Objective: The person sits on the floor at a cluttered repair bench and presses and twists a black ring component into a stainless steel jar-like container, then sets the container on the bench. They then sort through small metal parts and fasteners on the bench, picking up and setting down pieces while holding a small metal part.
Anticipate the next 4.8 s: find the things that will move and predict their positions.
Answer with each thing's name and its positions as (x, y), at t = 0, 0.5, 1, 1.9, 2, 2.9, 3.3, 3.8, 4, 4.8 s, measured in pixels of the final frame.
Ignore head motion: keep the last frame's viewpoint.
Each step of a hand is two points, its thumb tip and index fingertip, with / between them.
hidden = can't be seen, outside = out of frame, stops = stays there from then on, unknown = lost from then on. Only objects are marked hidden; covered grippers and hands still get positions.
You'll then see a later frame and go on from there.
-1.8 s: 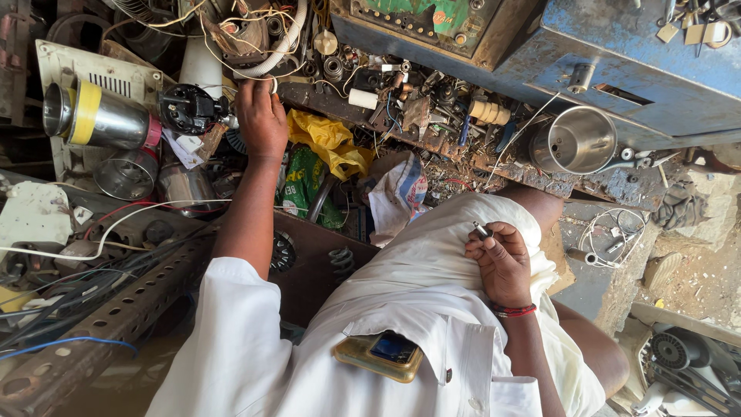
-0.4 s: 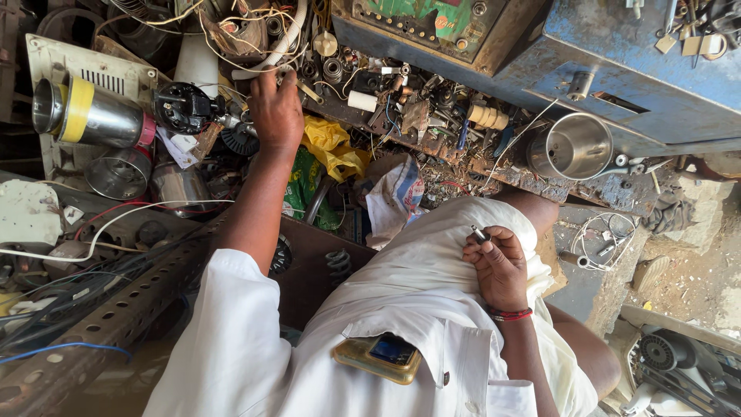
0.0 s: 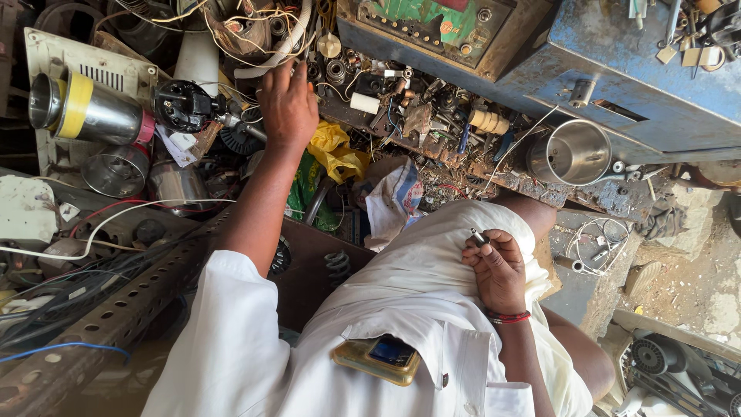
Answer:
white corrugated hose: (289, 43) (297, 32) (296, 39) (224, 22) (205, 4) outside outside outside outside (213, 25)
left hand: (311, 79)/(301, 57) (314, 68)/(299, 63) (296, 86)/(290, 59) (203, 27)/(209, 2) outside outside outside outside (209, 4)/outside (318, 102)/(307, 90)

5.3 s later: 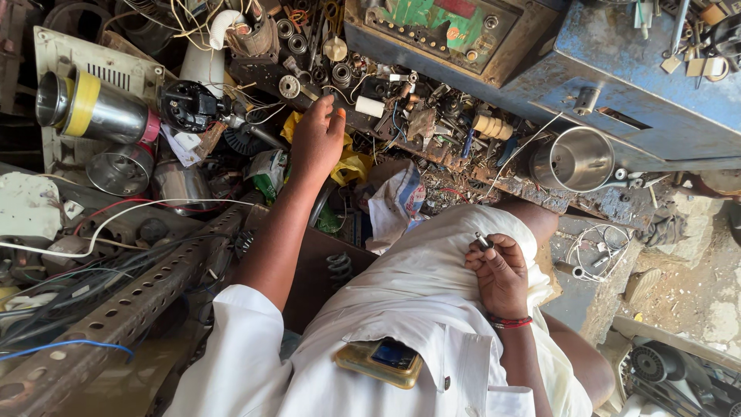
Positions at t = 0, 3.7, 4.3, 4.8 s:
dark cylindrical metal sleeve: hidden hidden (348, 65) (365, 96)

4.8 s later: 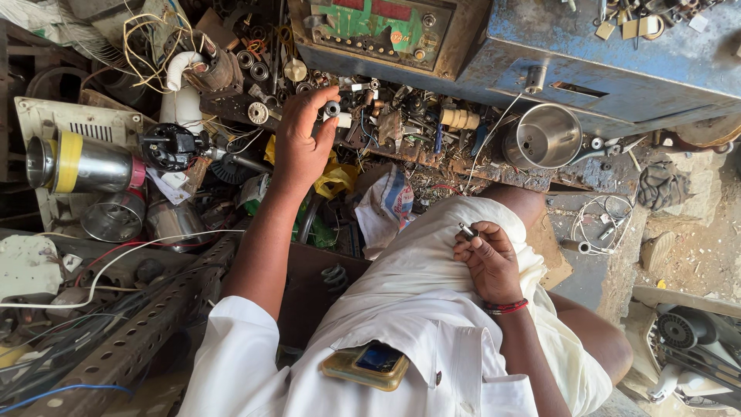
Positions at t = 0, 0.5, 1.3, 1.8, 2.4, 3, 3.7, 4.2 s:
small metal shaft with bushing: (467, 232) (466, 232) (469, 234) (443, 201) (424, 209) stops
left hand: (337, 120)/(333, 90) (322, 101)/(316, 95) (355, 121)/(354, 117) (433, 207)/(441, 201) (367, 164)/(375, 167) (339, 81)/(338, 99) (315, 106)/(318, 114) (356, 136)/(347, 120)
right hand: (479, 238)/(476, 225) (478, 239)/(475, 226) (481, 242)/(477, 228) (452, 210)/(453, 198) (436, 205)/(436, 188) (438, 204)/(435, 189) (441, 204)/(439, 189) (443, 203)/(442, 191)

